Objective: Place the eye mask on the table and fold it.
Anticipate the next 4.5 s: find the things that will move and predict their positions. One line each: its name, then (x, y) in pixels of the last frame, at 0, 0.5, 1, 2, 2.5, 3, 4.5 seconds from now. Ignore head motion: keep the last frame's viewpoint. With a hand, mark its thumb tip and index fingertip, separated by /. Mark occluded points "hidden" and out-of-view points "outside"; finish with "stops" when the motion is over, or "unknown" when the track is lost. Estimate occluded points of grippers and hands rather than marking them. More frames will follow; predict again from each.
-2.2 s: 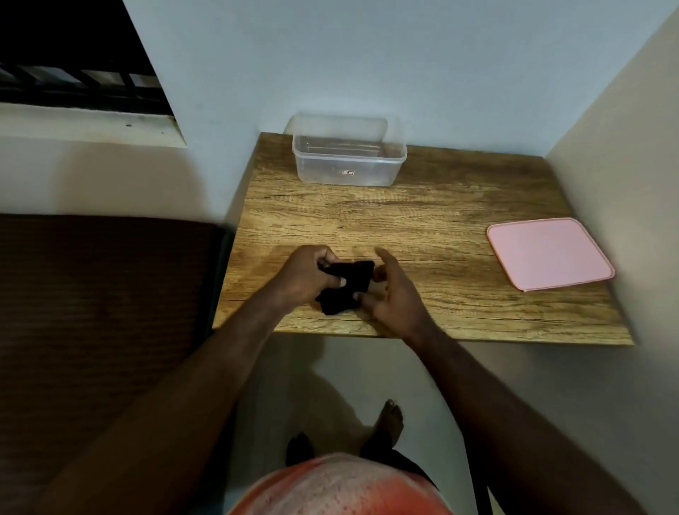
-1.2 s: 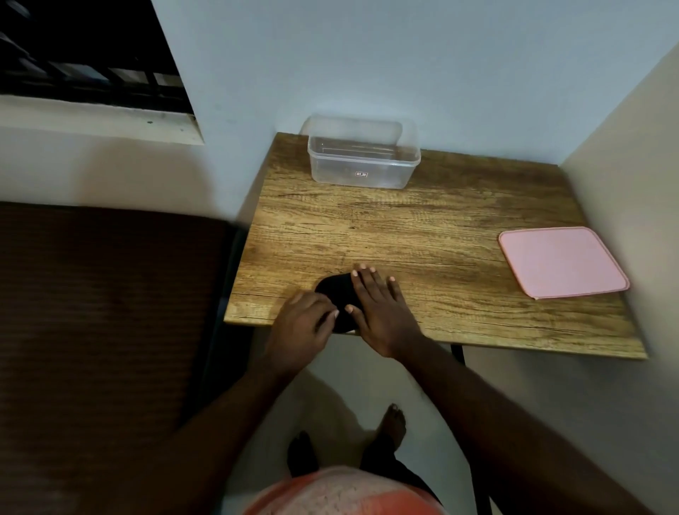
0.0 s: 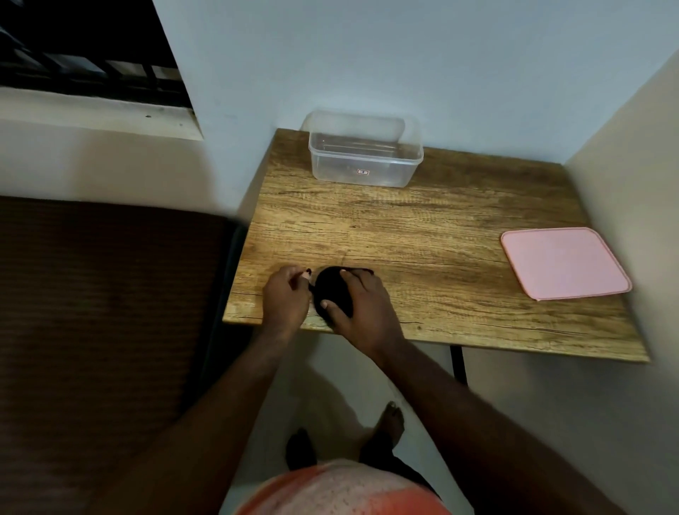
left hand: (302, 273)/(303, 268) (316, 281)/(319, 280) (328, 290)/(328, 275) (319, 285)/(318, 270) (321, 289)/(322, 273) (336, 292)/(330, 295) (336, 298)/(337, 270)
right hand: (326, 299)/(344, 270) (332, 296)/(336, 291) (373, 274)/(373, 283) (312, 326)/(330, 281) (333, 289)/(339, 263) (355, 287)/(373, 268) (340, 311)/(355, 276)

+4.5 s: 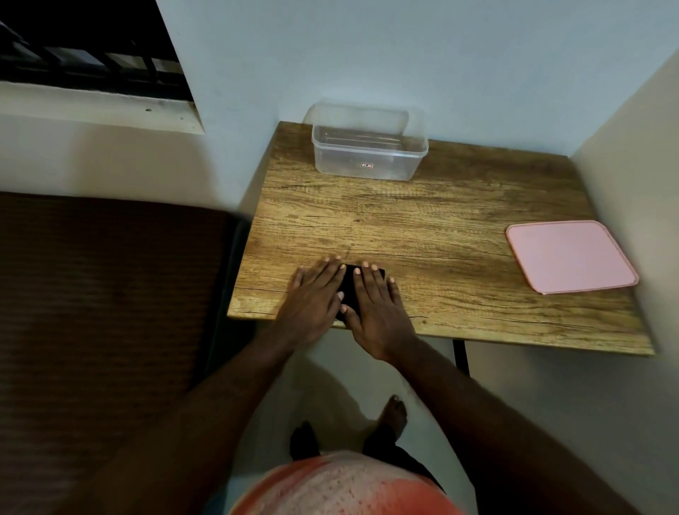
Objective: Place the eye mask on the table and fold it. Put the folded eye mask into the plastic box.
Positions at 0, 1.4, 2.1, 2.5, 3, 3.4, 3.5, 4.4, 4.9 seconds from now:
black eye mask: (351, 290) (356, 291) (356, 291) (356, 291) (356, 291) (356, 291) (356, 291) (359, 293) (394, 213)
clear plastic box: (369, 145) (369, 145) (382, 142) (403, 173) (414, 204) (430, 206) stops
left hand: (340, 292)/(341, 264) (332, 182)/(345, 148) (334, 174)/(353, 161) (350, 208)/(369, 200) (358, 244)/(381, 229) (341, 232)/(337, 207) (340, 254)/(333, 233) (355, 280)/(345, 275) (381, 212)/(367, 192)
right hand: (345, 305)/(359, 270) (396, 189)/(412, 152) (408, 164)/(407, 172) (431, 206)/(428, 214) (442, 242)/(438, 248) (411, 252)/(409, 250) (376, 281)/(375, 273) (366, 302)/(375, 275) (401, 223)/(418, 203)

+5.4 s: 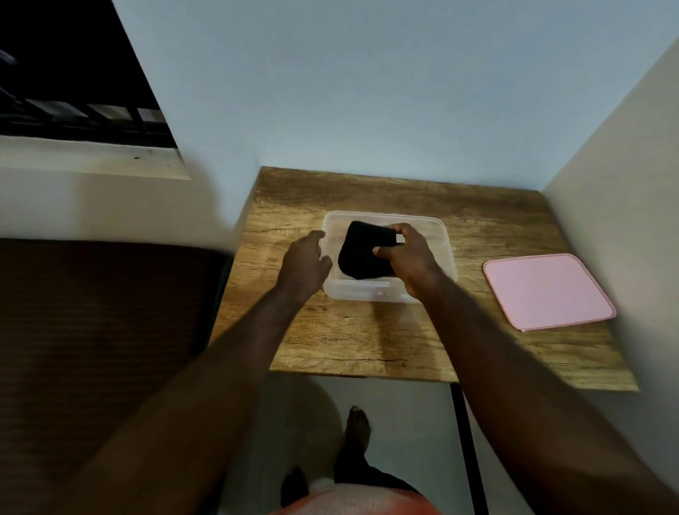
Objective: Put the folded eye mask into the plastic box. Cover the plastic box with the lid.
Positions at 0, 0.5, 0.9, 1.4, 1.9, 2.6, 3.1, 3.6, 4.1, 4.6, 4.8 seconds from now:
black eye mask: (367, 251) (350, 276) (348, 276) (344, 276) (343, 277) (340, 277) (355, 282) stops
left hand: (327, 258)/(323, 231) (325, 272)/(319, 246) (327, 274)/(321, 250) (326, 273)/(321, 252) (325, 273)/(321, 252) (326, 273)/(319, 251) (354, 261)/(354, 234) (508, 332)/(519, 317) (543, 317)/(519, 294) (531, 303)/(504, 276) (519, 323)/(519, 298)
right hand: (377, 253)/(383, 232) (355, 279)/(357, 258) (343, 290)/(349, 251) (337, 293)/(344, 258) (340, 290)/(339, 260) (329, 292)/(336, 263) (440, 256)/(451, 243) (529, 324)/(539, 318) (570, 320)/(597, 318) (584, 318)/(592, 317) (588, 321)/(592, 309)

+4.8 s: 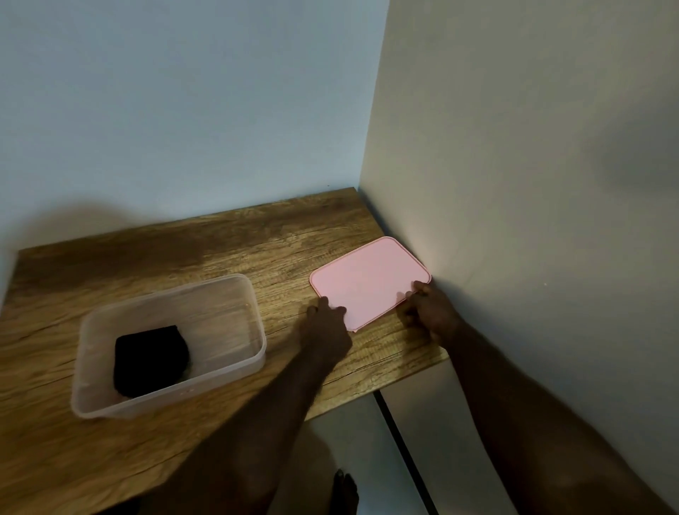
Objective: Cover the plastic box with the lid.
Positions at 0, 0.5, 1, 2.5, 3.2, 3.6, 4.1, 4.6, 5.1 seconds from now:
clear plastic box: (170, 345) (170, 345) (170, 345) (170, 345) (174, 380) (174, 379) (147, 388) (147, 386) (111, 390)
pink plastic lid: (370, 281) (365, 275) (325, 301) (172, 318) (172, 336) (173, 336) (147, 351) (148, 351) (119, 347)
left hand: (345, 332)/(342, 305) (349, 348)/(336, 315) (278, 269)/(282, 284) (61, 351)/(65, 333) (69, 366)/(68, 348) (76, 363)/(88, 371) (84, 401)/(91, 427) (90, 406)/(97, 434) (49, 393)/(47, 413)
right hand: (406, 303)/(406, 290) (398, 265)/(424, 255) (384, 233)/(392, 231) (247, 278)/(246, 261) (252, 304)/(256, 283) (253, 301)/(259, 284) (118, 412)/(122, 445) (108, 417)/(100, 450) (170, 387)/(177, 409)

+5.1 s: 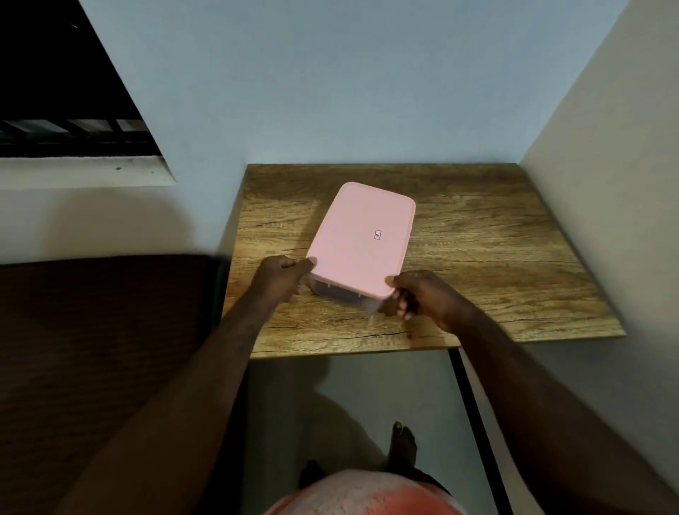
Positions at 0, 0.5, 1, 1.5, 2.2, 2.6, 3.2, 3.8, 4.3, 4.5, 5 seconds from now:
clear plastic box: (359, 265) (368, 253) (348, 257) (365, 265) (370, 257) (366, 254) (352, 260) (359, 260) (359, 253) (344, 251) (362, 266)
pink plastic lid: (363, 238) (369, 234) (349, 238) (366, 239) (369, 241) (365, 239) (354, 235) (359, 240) (360, 236) (347, 235) (362, 240)
left hand: (315, 257)/(307, 272) (358, 279)/(357, 299) (324, 256)/(318, 272) (316, 260)/(311, 272) (335, 276)/(342, 297) (334, 276)/(335, 294) (318, 271)/(315, 284) (343, 275)/(334, 289) (352, 276)/(348, 294) (355, 280)/(360, 300) (330, 252)/(324, 250)
right hand: (389, 279)/(393, 297) (361, 279)/(348, 306) (380, 285)/(382, 305) (426, 254)/(419, 271) (343, 278)/(334, 306) (345, 278)/(338, 302) (387, 262)/(392, 281) (365, 287)/(361, 297) (360, 287)/(346, 301) (368, 282)/(363, 296) (412, 232)/(428, 218)

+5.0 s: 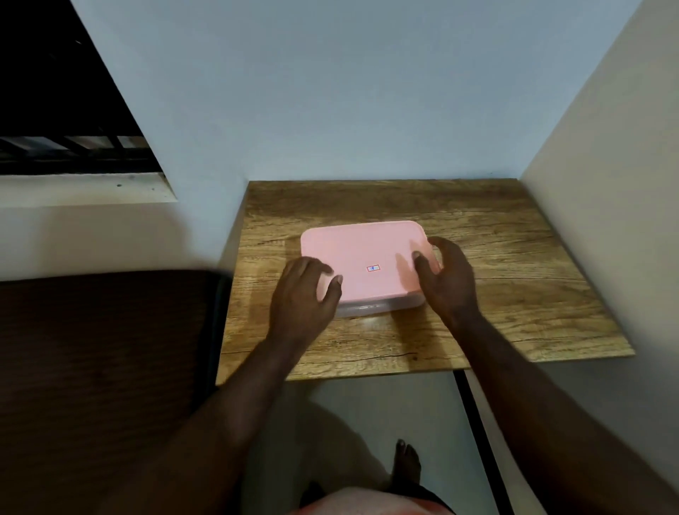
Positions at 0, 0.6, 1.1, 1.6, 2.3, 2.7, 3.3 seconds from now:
clear plastic box: (367, 289) (371, 288) (369, 286) (354, 292) (323, 246) (312, 208) (309, 195)
pink plastic lid: (367, 261) (369, 262) (366, 258) (352, 263) (320, 220) (310, 184) (307, 172)
left hand: (335, 275)/(328, 273) (372, 263)/(323, 235) (366, 257)/(323, 228) (326, 308)/(321, 254) (276, 257)/(281, 212) (268, 219)/(273, 178) (268, 208)/(272, 168)
right hand: (417, 252)/(432, 238) (386, 247)/(408, 220) (381, 247)/(406, 220) (383, 301)/(381, 247) (349, 256)/(349, 205) (334, 215)/(336, 171) (332, 201)/(331, 159)

